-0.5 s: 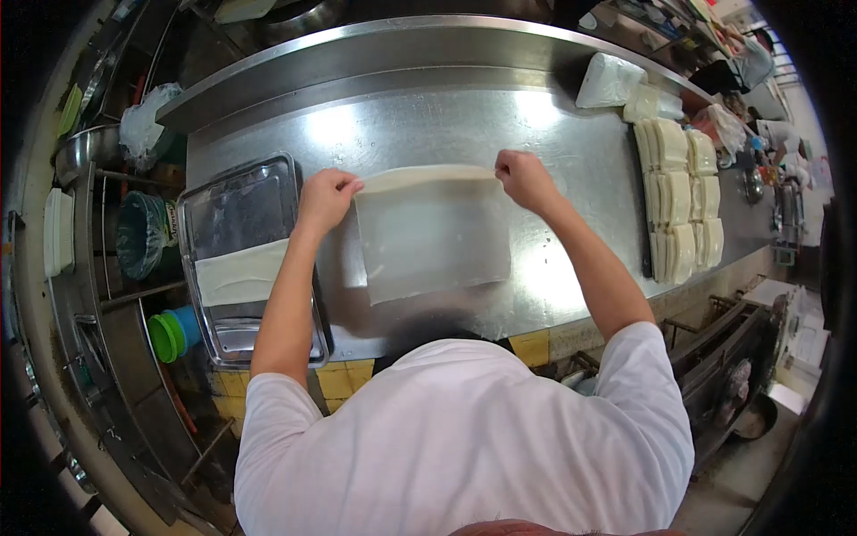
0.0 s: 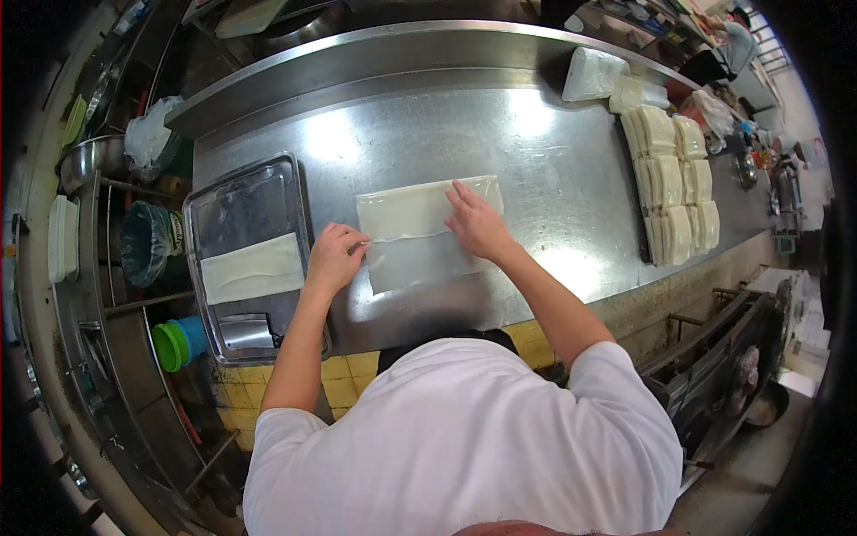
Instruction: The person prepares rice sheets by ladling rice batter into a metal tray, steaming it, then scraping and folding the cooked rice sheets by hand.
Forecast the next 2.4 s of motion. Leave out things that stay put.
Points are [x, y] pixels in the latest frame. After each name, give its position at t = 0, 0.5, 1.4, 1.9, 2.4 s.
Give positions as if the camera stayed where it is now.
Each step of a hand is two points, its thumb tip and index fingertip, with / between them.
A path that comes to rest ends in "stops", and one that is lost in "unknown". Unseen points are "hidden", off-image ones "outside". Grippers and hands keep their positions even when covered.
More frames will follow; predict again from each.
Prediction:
left hand: [365, 247]/[365, 241] [333, 239]/[332, 235] [378, 205]/[371, 201] [376, 201]/[370, 200] [372, 206]/[365, 205]
right hand: [456, 219]/[455, 194] [428, 216]/[445, 183] [422, 192]/[429, 164] [483, 191]/[475, 189] [498, 186]/[496, 184]

